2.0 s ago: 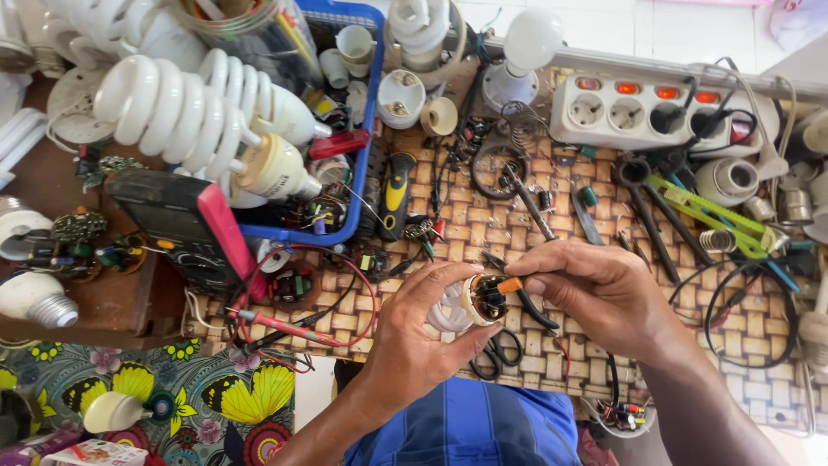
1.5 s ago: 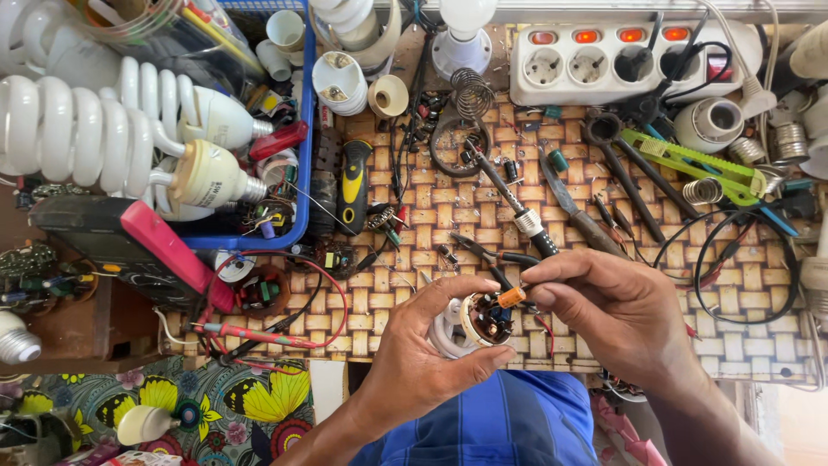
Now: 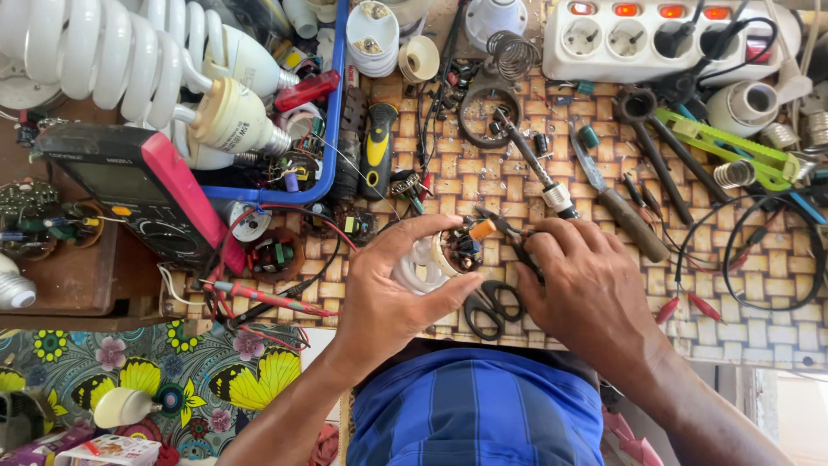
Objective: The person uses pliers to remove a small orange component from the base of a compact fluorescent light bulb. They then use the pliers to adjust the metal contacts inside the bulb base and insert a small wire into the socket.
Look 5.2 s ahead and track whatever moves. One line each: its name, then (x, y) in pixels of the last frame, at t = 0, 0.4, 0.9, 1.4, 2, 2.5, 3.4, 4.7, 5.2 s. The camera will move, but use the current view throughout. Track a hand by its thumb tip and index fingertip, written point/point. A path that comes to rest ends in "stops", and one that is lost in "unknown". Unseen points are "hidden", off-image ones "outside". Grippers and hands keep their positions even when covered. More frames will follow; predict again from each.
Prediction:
opened compact fluorescent bulb: (440, 256) (444, 255) (463, 266) (461, 265) (462, 270) (467, 272) (461, 282) (465, 273) (452, 264)
black-handled needle-nose pliers: (515, 241) (561, 257) (545, 280) (531, 268) (532, 272) (542, 276) (569, 255) (540, 277) (547, 269)
left hand: (477, 277)/(458, 226) (479, 267)/(445, 221) (484, 268)/(464, 234) (484, 270)/(463, 235) (483, 276)/(464, 239) (486, 279)/(472, 242) (486, 317)/(471, 255) (482, 293)/(466, 243) (488, 279)/(462, 238)
right hand: (516, 265)/(531, 249) (566, 270)/(578, 270) (542, 289)/(559, 281) (524, 276)/(549, 277) (531, 283)/(548, 276) (537, 284)/(567, 289) (558, 265)/(565, 271) (532, 285)/(557, 283) (542, 278)/(556, 280)

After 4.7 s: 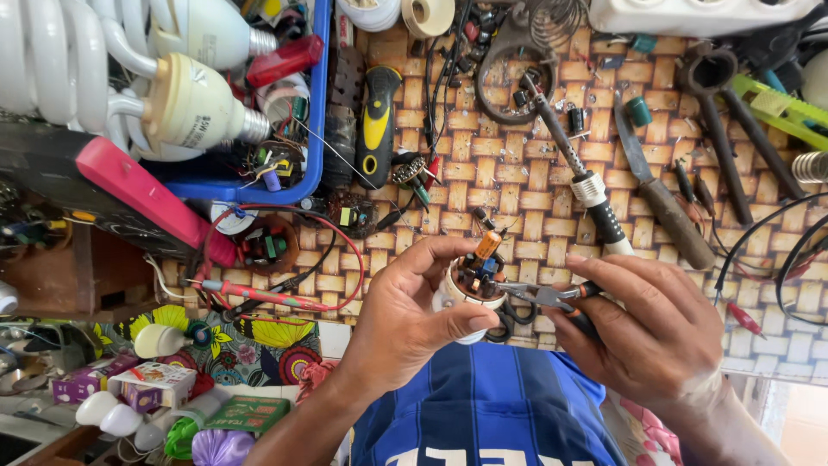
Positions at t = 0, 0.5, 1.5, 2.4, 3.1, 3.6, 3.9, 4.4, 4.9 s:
opened compact fluorescent bulb: (472, 287) (458, 282) (446, 279) (454, 282) (459, 290) (462, 284) (458, 285) (462, 285) (458, 269)
black-handled needle-nose pliers: (559, 299) (568, 290) (543, 293) (529, 299) (547, 304) (541, 301) (543, 299) (539, 302) (542, 283)
left hand: (489, 317)/(476, 248) (497, 305)/(470, 248) (486, 284)/(451, 240) (477, 293)/(457, 245) (496, 306)/(475, 257) (487, 306)/(474, 252) (489, 302)/(473, 255) (487, 305)/(476, 252) (482, 287)/(476, 235)
right hand: (548, 307)/(577, 304) (561, 300)/(577, 300) (540, 311)/(560, 305) (527, 320)/(559, 312) (554, 323)/(586, 322) (550, 321)/(586, 320) (552, 317)/(590, 320) (540, 323)/(580, 322) (543, 292)/(587, 298)

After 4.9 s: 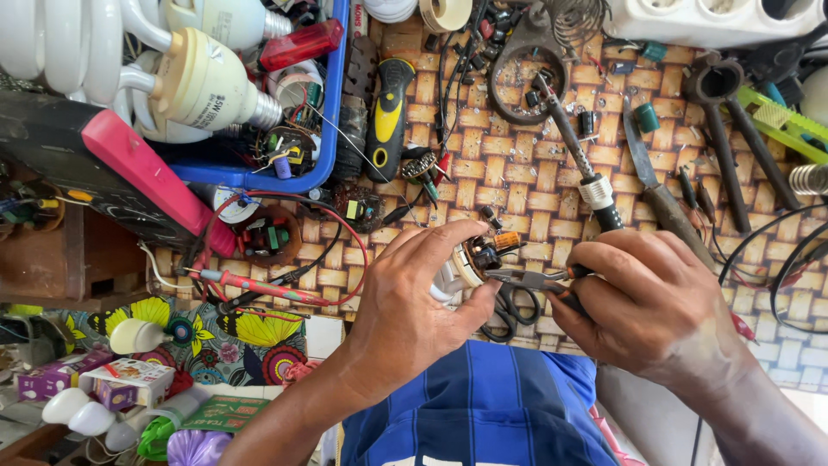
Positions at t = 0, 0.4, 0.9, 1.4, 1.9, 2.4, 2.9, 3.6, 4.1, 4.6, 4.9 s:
opened compact fluorescent bulb: (466, 264) (482, 201) (542, 106) (525, 106) (518, 105) (526, 115) (532, 123) (528, 114) (530, 114) (540, 136) (544, 141)
black-handled needle-nose pliers: (547, 281) (582, 217) (640, 141) (621, 144) (623, 147) (620, 146) (629, 147) (631, 160) (681, 129) (629, 131) (630, 146)
left hand: (488, 284)/(486, 230) (522, 217)/(498, 161) (573, 127)/(557, 53) (555, 126)/(542, 43) (553, 122)/(520, 66) (553, 133)/(528, 81) (567, 143)/(542, 86) (562, 129)/(536, 75) (563, 118)/(537, 73) (570, 143)/(551, 95) (570, 147)/(555, 101)
right hand: (549, 290)/(592, 297) (571, 227)/(607, 235) (627, 158)/(655, 172) (611, 154)/(647, 173) (607, 157)/(633, 182) (604, 159)/(633, 175) (615, 160)/(644, 177) (619, 169)/(646, 172) (600, 172)/(638, 122) (590, 144)/(592, 138) (583, 150)/(603, 136)

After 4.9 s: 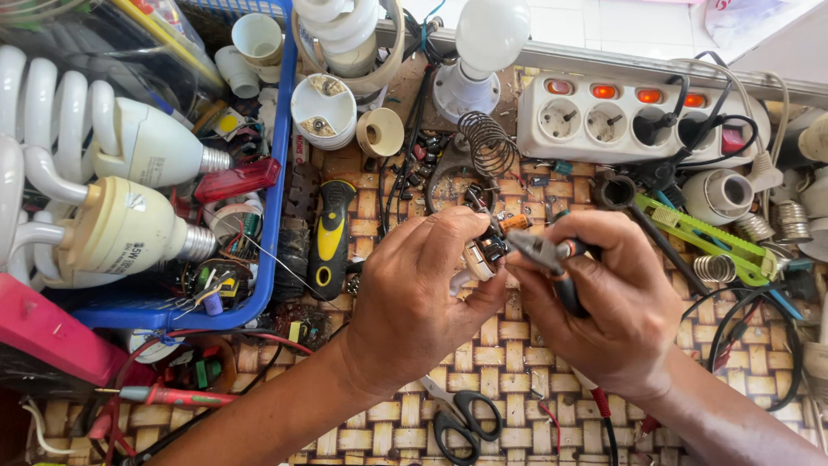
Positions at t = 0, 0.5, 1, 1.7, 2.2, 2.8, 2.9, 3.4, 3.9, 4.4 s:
opened compact fluorescent bulb: (477, 259) (478, 255) (474, 249) (442, 215) (451, 222) (454, 222) (455, 223) (447, 225) stops
black-handled needle-nose pliers: (554, 260) (551, 256) (580, 262) (557, 256) (551, 244) (548, 250) (547, 251) (543, 253) (533, 252) (530, 262)
left hand: (501, 263)/(482, 224) (504, 262)/(483, 226) (511, 272)/(483, 222) (481, 229)/(454, 172) (468, 234)/(454, 180) (465, 237)/(457, 180) (466, 238)/(455, 181) (470, 244)/(448, 187) (469, 236)/(436, 184) (471, 235)/(435, 188)
right hand: (514, 264)/(529, 251) (523, 258)/(535, 254) (546, 283)/(543, 259) (549, 265)/(585, 279) (536, 252)/(570, 252) (532, 258)/(560, 249) (532, 255)/(566, 251) (534, 260)/(570, 265) (528, 269)/(548, 289) (522, 281)/(520, 327)

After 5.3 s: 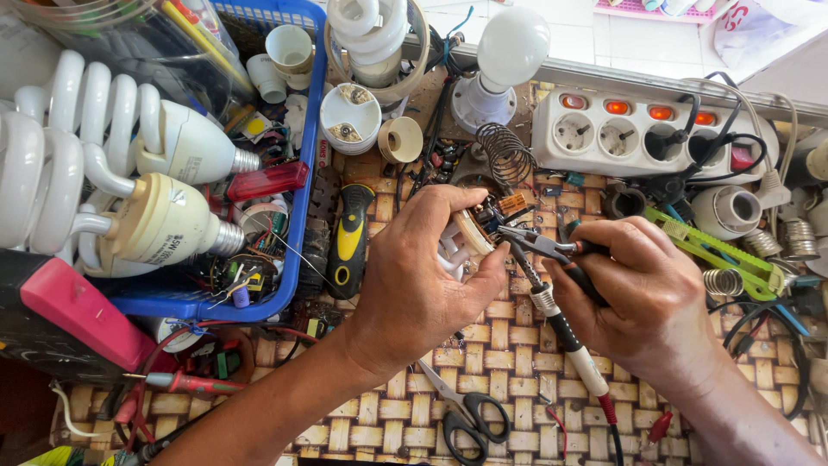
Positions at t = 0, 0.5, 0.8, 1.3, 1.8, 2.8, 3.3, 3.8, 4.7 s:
opened compact fluorescent bulb: (470, 233) (470, 232) (455, 222) (462, 224) (476, 241) (480, 245) (473, 239) (471, 238) (473, 230)
black-handled needle-nose pliers: (558, 251) (557, 245) (557, 248) (565, 226) (537, 216) (541, 220) (538, 218) (536, 219) (624, 207)
left hand: (499, 252)/(478, 198) (500, 252)/(476, 199) (485, 235)/(458, 190) (487, 237)/(463, 192) (499, 254)/(482, 211) (504, 262)/(492, 216) (497, 257)/(479, 212) (496, 253)/(477, 210) (514, 251)/(486, 190)
right hand: (549, 263)/(583, 281) (549, 258)/(582, 276) (549, 262)/(578, 277) (516, 257)/(531, 220) (516, 242)/(525, 238) (520, 240)/(526, 231) (519, 239)/(529, 230) (520, 243)/(530, 237) (572, 225)/(565, 215)

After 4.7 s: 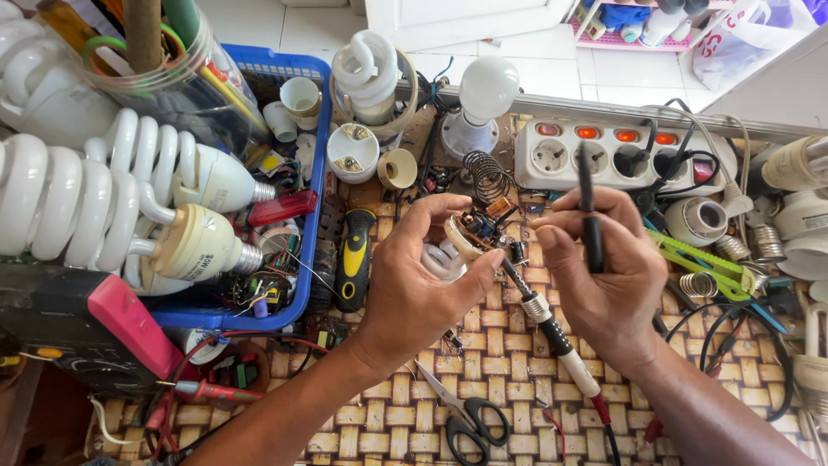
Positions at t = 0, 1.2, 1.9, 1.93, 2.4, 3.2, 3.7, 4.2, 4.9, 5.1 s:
black-handled needle-nose pliers: (589, 215) (554, 236) (543, 240) (540, 242) (527, 245) (530, 252) (528, 247) (527, 248) (531, 247) (534, 248)
left hand: (497, 256)/(470, 206) (510, 274)/(487, 212) (463, 229)/(456, 197) (464, 228)/(456, 197) (458, 222)/(459, 201) (458, 222)/(461, 207) (460, 224)/(463, 207) (459, 224)/(464, 211) (486, 257)/(475, 213) (490, 259)/(481, 216)
right hand: (545, 232)/(541, 225) (519, 257)/(514, 244) (537, 246)/(564, 265) (534, 247)/(560, 264) (521, 252)/(553, 264) (519, 262)/(559, 270) (520, 254)/(549, 259) (524, 254)/(548, 249) (535, 251)/(547, 244) (537, 251)/(548, 245)

